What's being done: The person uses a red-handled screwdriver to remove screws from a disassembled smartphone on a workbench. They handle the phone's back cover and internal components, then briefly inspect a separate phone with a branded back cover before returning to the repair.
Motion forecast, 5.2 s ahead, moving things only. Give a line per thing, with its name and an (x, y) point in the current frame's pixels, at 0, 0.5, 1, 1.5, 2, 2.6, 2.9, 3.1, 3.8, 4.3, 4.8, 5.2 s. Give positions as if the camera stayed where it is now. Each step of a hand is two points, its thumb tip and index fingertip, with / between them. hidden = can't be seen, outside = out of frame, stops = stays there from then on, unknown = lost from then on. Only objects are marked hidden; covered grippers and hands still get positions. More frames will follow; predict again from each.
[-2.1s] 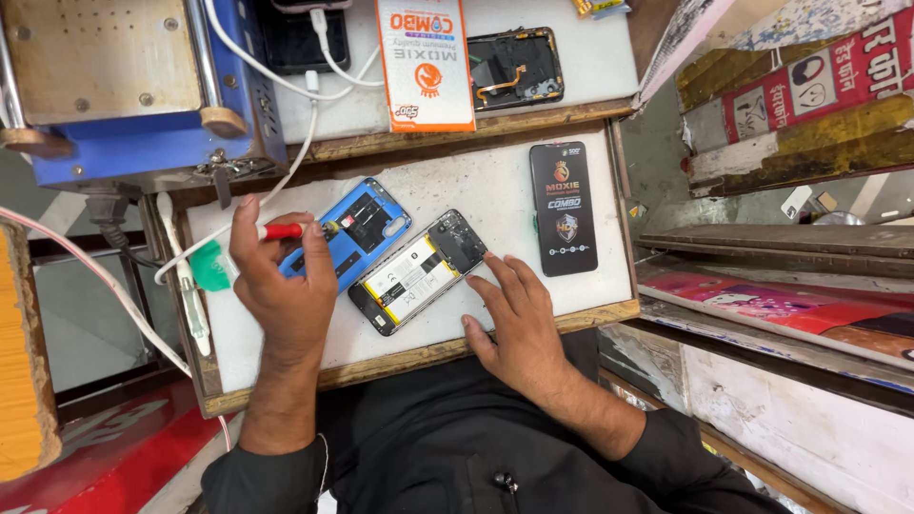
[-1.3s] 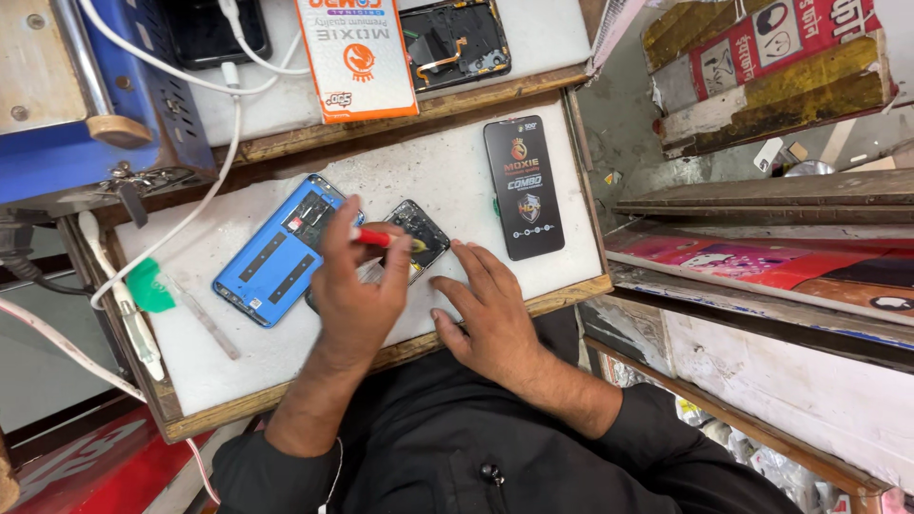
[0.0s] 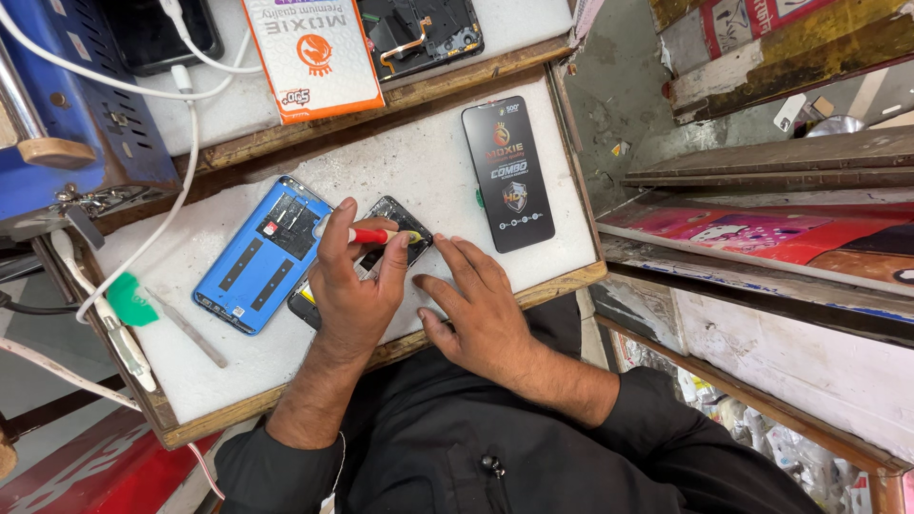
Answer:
red-handled screwdriver: (383, 237) (388, 234) (331, 294) (340, 306) (353, 317) (365, 322) (369, 320) (366, 311) (393, 238) (369, 228) (344, 223) (361, 228)
left hand: (403, 235)/(351, 204) (409, 234)/(358, 200) (362, 291)/(287, 261) (370, 304)/(300, 272) (379, 310)/(317, 291) (389, 313)/(341, 305) (398, 309)/(346, 301) (394, 298)/(342, 296) (418, 235)/(378, 213) (393, 229)/(335, 192) (368, 222)/(300, 180) (387, 231)/(325, 184)
right hand: (423, 314)/(419, 280) (423, 313)/(421, 280) (415, 309)/(411, 271) (410, 312)/(410, 297) (412, 314)/(411, 301) (416, 311)/(414, 299) (415, 308)/(415, 296) (415, 309)/(423, 274) (417, 308)/(420, 299) (430, 285)/(428, 253) (415, 280)/(419, 236) (432, 264)/(431, 230)

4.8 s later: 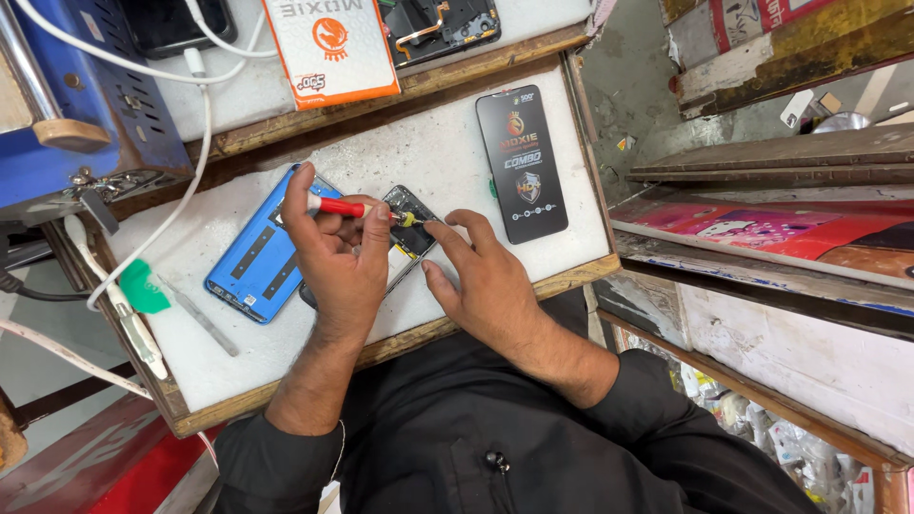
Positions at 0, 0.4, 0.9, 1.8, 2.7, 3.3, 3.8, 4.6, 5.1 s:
red-handled screwdriver: (356, 210) (373, 215) (381, 233) (395, 230) hidden hidden hidden hidden (366, 242)
left hand: (379, 210)/(312, 166) (399, 219)/(338, 170) (407, 237)/(347, 190) (420, 226)/(376, 206) (437, 225)/(431, 198) (428, 223)/(456, 185) (434, 224)/(445, 183) (434, 226)/(459, 192) (385, 241)/(351, 202)
right hand: (426, 269)/(431, 224) (443, 253)/(443, 219) (436, 256)/(444, 249) (439, 258)/(445, 214) (446, 256)/(447, 213) (446, 252)/(451, 202) (448, 254)/(456, 196) (447, 260)/(461, 191) (478, 259)/(489, 184)

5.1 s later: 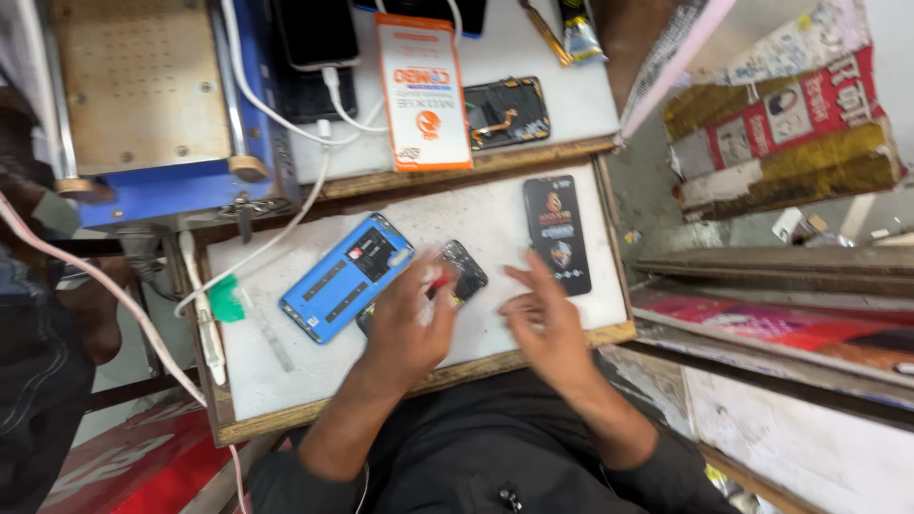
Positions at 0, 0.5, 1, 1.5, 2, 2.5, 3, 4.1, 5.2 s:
red-handled screwdriver: (437, 284) (231, 355) (225, 330) (240, 329) (244, 332) (249, 338) (258, 343) (312, 343) (283, 341)
left hand: (449, 287)/(435, 251) (247, 355)/(223, 337) (248, 321)/(170, 311) (266, 320)/(187, 309) (274, 322)/(200, 319) (274, 328)/(198, 326) (286, 332)/(208, 328) (342, 337)/(269, 322) (312, 331)/(244, 328)
right hand: (515, 312)/(531, 251) (645, 262)/(650, 245) (408, 378)/(381, 367) (407, 368)/(379, 351) (433, 364)/(413, 354) (423, 366)/(410, 351) (422, 366)/(410, 350) (383, 345)/(375, 322) (340, 335)/(340, 326)

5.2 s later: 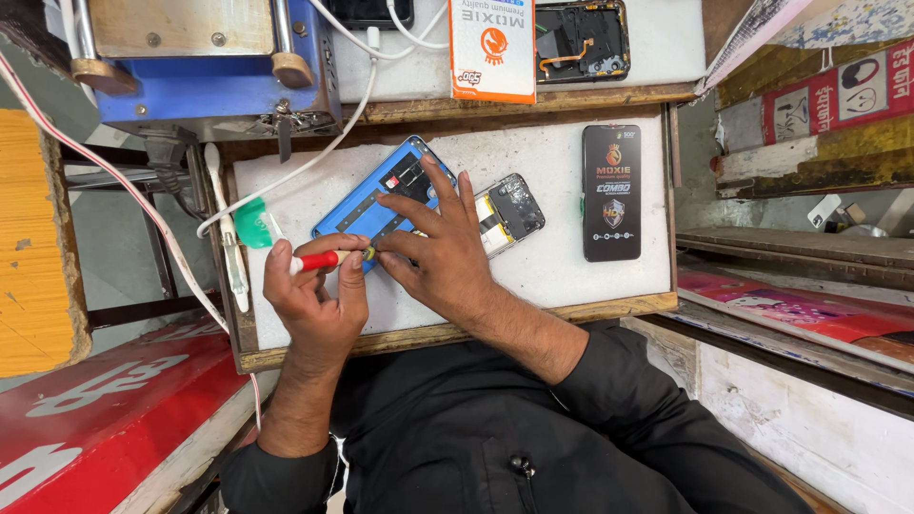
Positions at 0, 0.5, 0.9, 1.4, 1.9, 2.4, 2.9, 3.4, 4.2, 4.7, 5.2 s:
red-handled screwdriver: (328, 258) (364, 245) (376, 246) (400, 255) hidden hidden hidden hidden hidden hidden (425, 248)
left hand: (357, 253)/(292, 238) (387, 243)/(333, 224) (397, 240)/(353, 224) (419, 255)/(384, 232) (432, 272)/(447, 249) (430, 263)/(441, 232) (434, 251)/(444, 224) (437, 255)/(443, 231) (434, 260)/(454, 238) (433, 255)/(450, 232) (425, 253)/(424, 227)
right hand: (381, 262)/(383, 252) (436, 271)/(434, 239) (448, 299)/(441, 275) (448, 298)/(442, 273) (452, 296)/(447, 271) (452, 296)/(447, 272) (451, 297)/(443, 275) (451, 296)/(443, 278) (448, 295)/(444, 275) (448, 292)/(439, 271) (463, 296)/(456, 273)

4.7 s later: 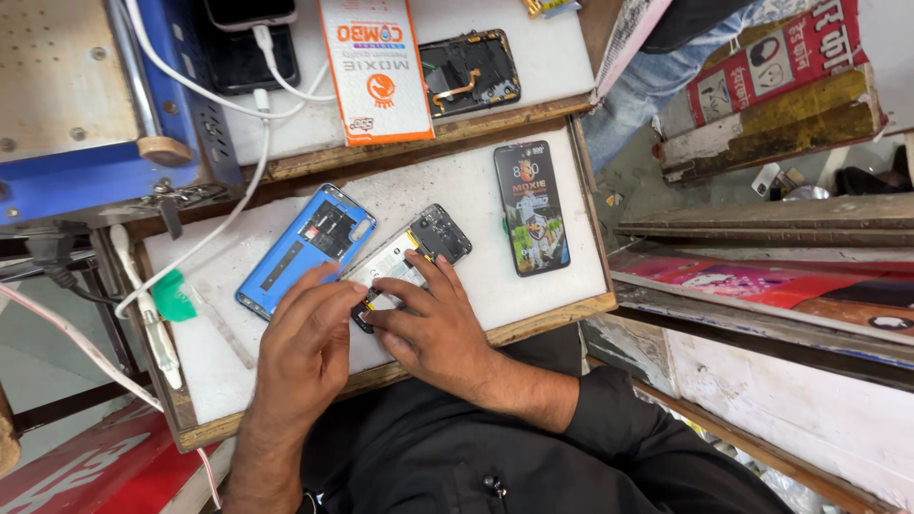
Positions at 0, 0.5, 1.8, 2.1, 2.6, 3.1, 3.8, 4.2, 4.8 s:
red-handled screwdriver: hidden (341, 303) (219, 322) (219, 327) (264, 329) (212, 324) (228, 330) (233, 331) (249, 318)
left hand: (352, 307)/(358, 285) (347, 305)/(332, 284) (244, 309)/(171, 301) (243, 315)/(174, 302) (290, 318)/(215, 309) (244, 309)/(159, 307) (260, 311)/(182, 310) (265, 312)/(189, 307) (275, 302)/(211, 298)
right hand: (384, 336)/(370, 317) (398, 338)/(386, 317) (408, 354)/(390, 344) (404, 350)/(387, 339) (372, 330)/(364, 302) (300, 311)/(292, 289) (302, 309)/(300, 296) stops

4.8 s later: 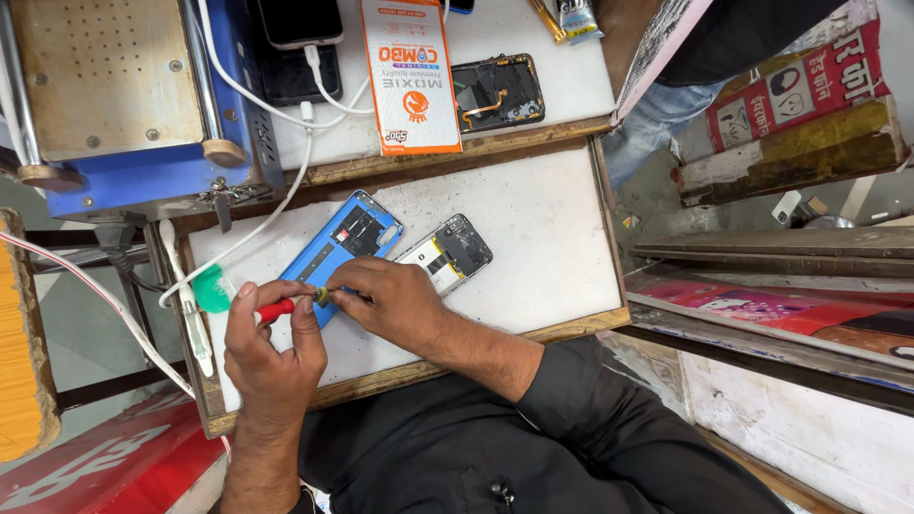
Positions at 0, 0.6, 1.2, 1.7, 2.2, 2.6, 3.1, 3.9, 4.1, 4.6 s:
red-handled screwdriver: (284, 307) (285, 314) (324, 301) (340, 297) (329, 293) hidden hidden (349, 289) (359, 296) (351, 293)
left hand: (307, 294)/(253, 284) (310, 300)/(243, 294) (344, 291)/(298, 280) (355, 300)/(341, 290) (351, 288)/(310, 270) (366, 296)/(351, 282) (357, 292)/(360, 275) (351, 295)/(358, 270) (356, 300)/(362, 280) (345, 300)/(349, 277)
right hand: (333, 298)/(332, 286) (399, 267)/(386, 251) (446, 314)/(434, 306) (445, 313)/(432, 306) (445, 313)/(433, 305) (444, 311)/(432, 303) (446, 311)/(432, 302) (441, 313)/(430, 303) stops

